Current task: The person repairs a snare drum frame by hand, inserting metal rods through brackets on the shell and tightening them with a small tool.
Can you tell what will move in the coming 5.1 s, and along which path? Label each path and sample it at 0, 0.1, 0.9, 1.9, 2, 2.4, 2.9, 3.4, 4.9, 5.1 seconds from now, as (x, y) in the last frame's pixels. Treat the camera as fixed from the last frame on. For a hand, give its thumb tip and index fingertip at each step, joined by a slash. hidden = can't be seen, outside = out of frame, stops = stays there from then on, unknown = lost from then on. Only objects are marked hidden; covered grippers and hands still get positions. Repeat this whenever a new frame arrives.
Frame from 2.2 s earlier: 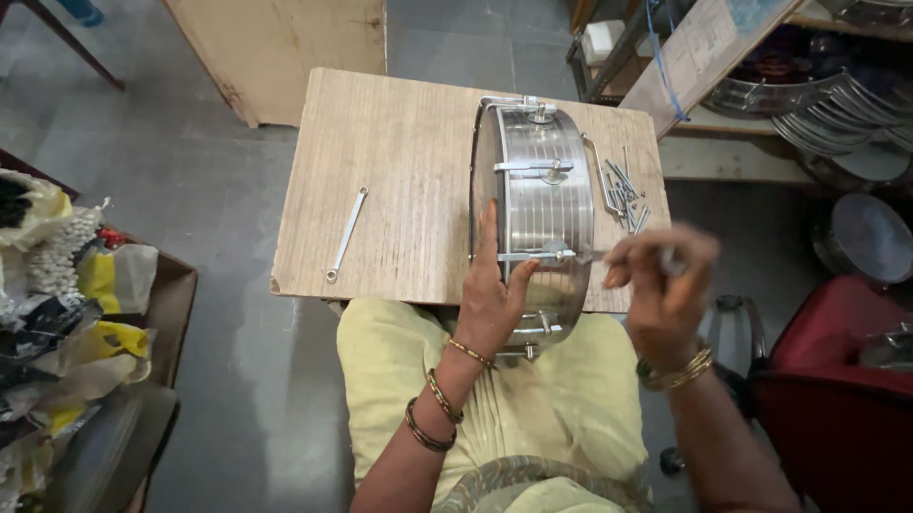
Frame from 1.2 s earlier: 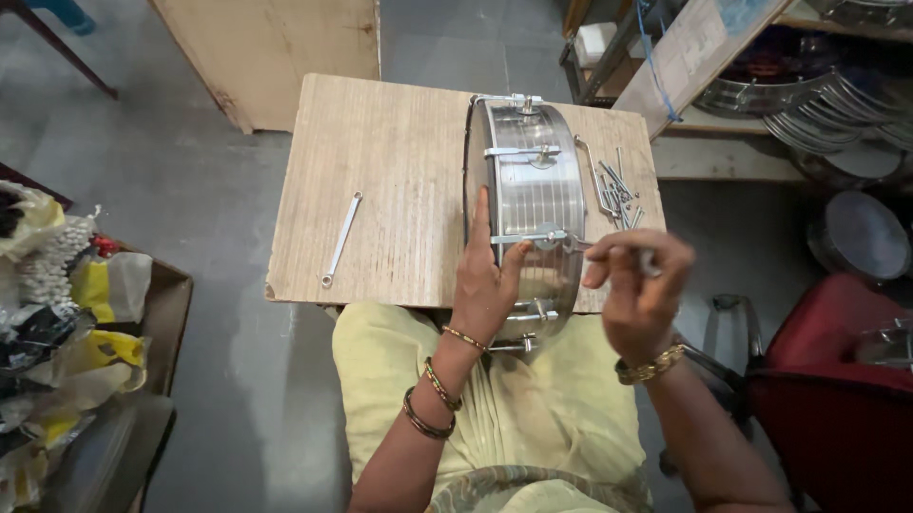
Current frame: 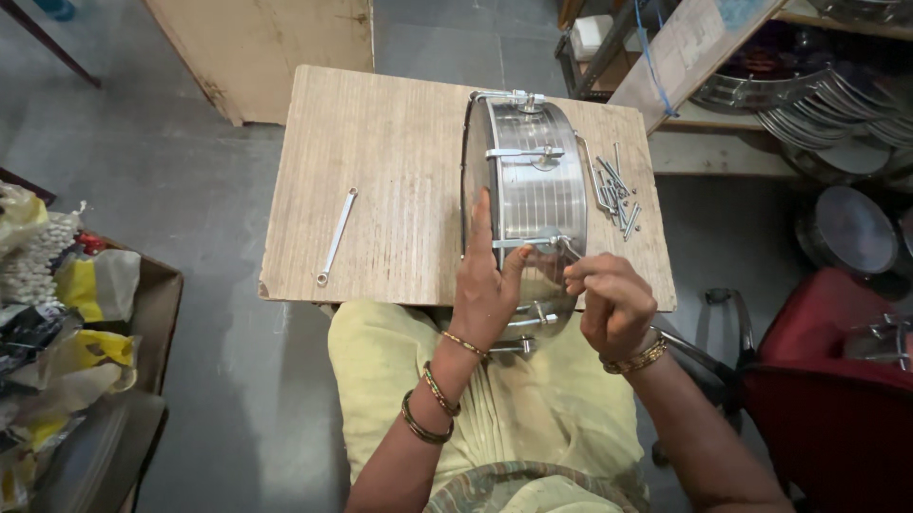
small steel spanner: (585, 266) (589, 260) (581, 270) (566, 277) (569, 276) (566, 216) (580, 273) (594, 217) (577, 210) (566, 202)
right hand: (594, 271)/(600, 271) (602, 252)/(612, 248) (587, 286)/(596, 288) (562, 302)/(569, 314) (560, 301)/(567, 315) (569, 175)/(559, 143) (582, 286)/(587, 289) (599, 191)/(602, 156) (572, 194)/(581, 158) (557, 174)/(553, 136)

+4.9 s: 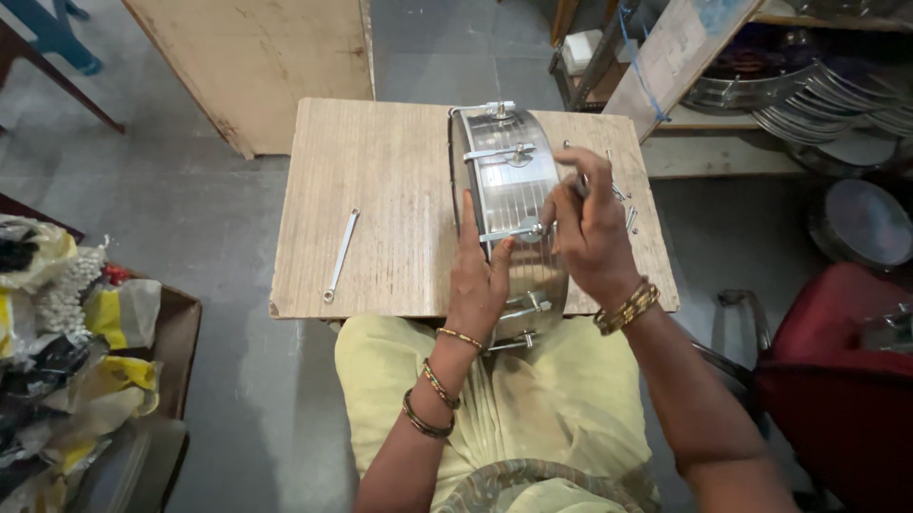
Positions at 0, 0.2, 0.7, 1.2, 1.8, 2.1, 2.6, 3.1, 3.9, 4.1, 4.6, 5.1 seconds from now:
chrome snare drum: (511, 225) (511, 229) (518, 247) (530, 232) (525, 228) (528, 234) (530, 223) (525, 218) (539, 225) (538, 226) (542, 221) (542, 230)
small steel spanner: (562, 207) (552, 200) (558, 245) (609, 277) (590, 267) (616, 253) (587, 295) (618, 285) (570, 264) (628, 278) (602, 279) (606, 321)
left hand: (509, 241)/(464, 197) (510, 252)/(465, 206) (500, 215)/(465, 166) (504, 221)/(485, 167) (510, 222)/(487, 164) (511, 222)/(492, 165) (511, 222)/(492, 167) (502, 222)/(484, 166) (524, 241)/(511, 183) (520, 235)/(509, 181) (530, 239)/(516, 180) (530, 234)/(518, 179)
right hand: (557, 192)/(562, 157) (541, 173)/(536, 139) (548, 220)/(544, 185) (606, 268)/(621, 247) (596, 253)/(607, 227) (621, 238)/(637, 218) (587, 287)/(593, 276) (619, 279)/(635, 265) (575, 243)/(565, 217) (634, 270)/(647, 252) (603, 266)/(610, 241) (610, 316)/(620, 303)

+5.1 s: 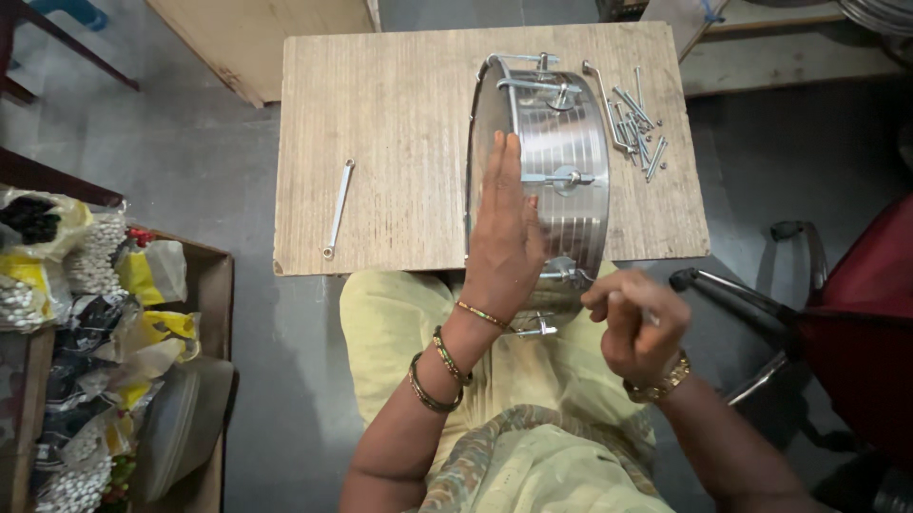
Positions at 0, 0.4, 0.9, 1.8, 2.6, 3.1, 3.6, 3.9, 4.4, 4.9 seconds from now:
chrome snare drum: (541, 192) (528, 192) (520, 212) (511, 203) (511, 204) (510, 203) (512, 203) (513, 200) stops
small steel spanner: (613, 296) (602, 274) (622, 249) (568, 140) (558, 130) (575, 197) (613, 168) (587, 168) (614, 186) (565, 138)
left hand: (529, 197)/(510, 133) (514, 189)/(485, 129) (491, 217)/(462, 156) (491, 216)/(448, 159) (488, 217)/(448, 163) (493, 217)/(450, 162) (493, 219)/(451, 163) (498, 217)/(458, 162) (501, 216)/(461, 162) (506, 219)/(468, 161)
right hand: (620, 289)/(630, 277) (595, 267)/(612, 260) (630, 225)/(638, 194) (568, 97)/(564, 74) (553, 92)/(546, 70) (572, 173)/(583, 165) (629, 145)/(644, 130) (582, 154)/(590, 138) (628, 165)/(643, 150) (543, 105)/(532, 91)

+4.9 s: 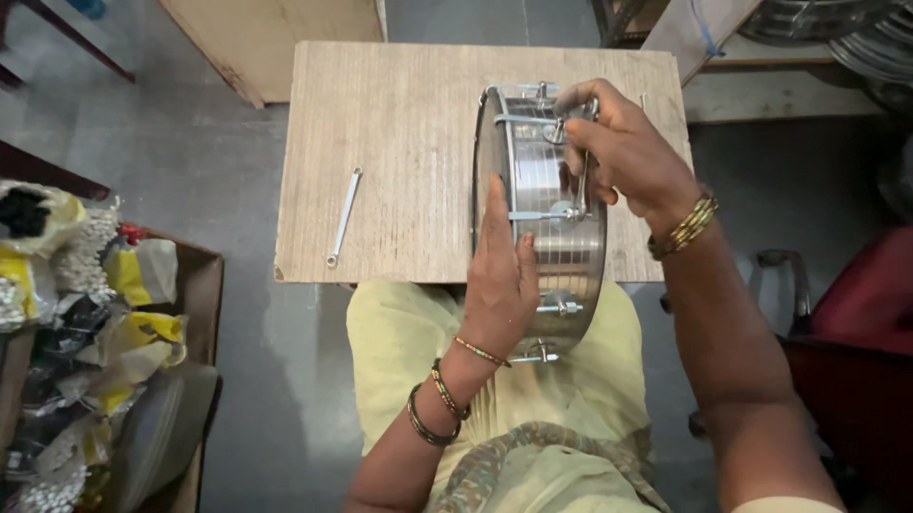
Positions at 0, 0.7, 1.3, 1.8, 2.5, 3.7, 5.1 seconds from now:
chrome snare drum: (542, 222) (542, 222) (541, 216) (542, 238) (538, 233) (533, 230) (534, 240)
small steel spanner: (586, 160) (598, 157) (600, 226) (611, 150) (581, 161) (599, 228) (620, 166)
left hand: (527, 236)/(493, 177) (524, 237)/(490, 179) (523, 232)/(485, 174) (514, 239)/(478, 186) stops
right hand: (567, 126)/(556, 111) (598, 119)/(591, 95) (605, 227)/(611, 225) (619, 110)/(622, 77) (572, 116)/(564, 84) (602, 212)/(614, 196) (625, 129)/(633, 85)

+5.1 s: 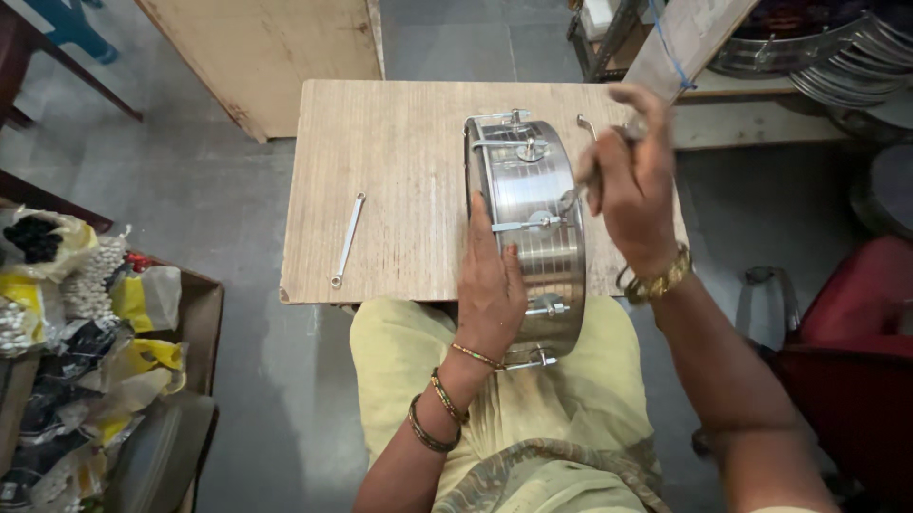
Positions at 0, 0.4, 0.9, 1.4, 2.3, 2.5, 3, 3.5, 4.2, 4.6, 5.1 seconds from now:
chrome snare drum: (528, 238) (526, 227) (528, 242) (528, 230) (547, 247) (548, 268) (551, 268) (536, 260) stops
small steel spanner: (599, 168) (582, 191) (608, 179) (603, 225) (596, 223) (595, 268) (601, 292) (632, 253) (641, 197) (570, 205) (589, 245)
left hand: (511, 245)/(474, 194) (513, 239)/(477, 189) (511, 245)/(474, 195) (517, 240)/(481, 189) (525, 284)/(494, 226) (531, 287)/(473, 229) (515, 268)/(493, 212) (506, 282)/(473, 230) (509, 290)/(481, 236) stops
right hand: (602, 137)/(606, 99) (581, 176)/(594, 143) (606, 159)/(621, 123) (606, 218)/(620, 203) (589, 197)/(587, 160) (583, 249)/(585, 211) (598, 283)/(604, 248) (633, 246)/(655, 226) (642, 179)/(656, 145) (565, 167)/(555, 137) (586, 230)/(596, 202)

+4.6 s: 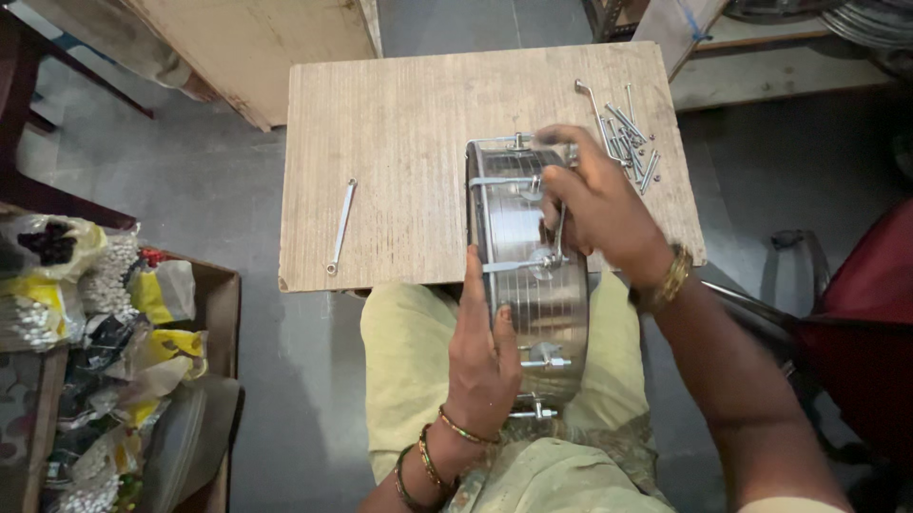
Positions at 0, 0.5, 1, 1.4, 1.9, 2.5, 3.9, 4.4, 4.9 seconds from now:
small steel spanner: (564, 208) (579, 259) (622, 262) (574, 207) (604, 230) (594, 243) (567, 216) (587, 258) (598, 274)
right hand: (556, 167)/(546, 133) (577, 241)/(584, 213) (623, 245)/(641, 226) (569, 165)/(554, 134) (595, 209)/(609, 157) (589, 226)/(605, 184) (556, 190)/(555, 137) (581, 236)/(594, 200) (598, 265)/(593, 264)

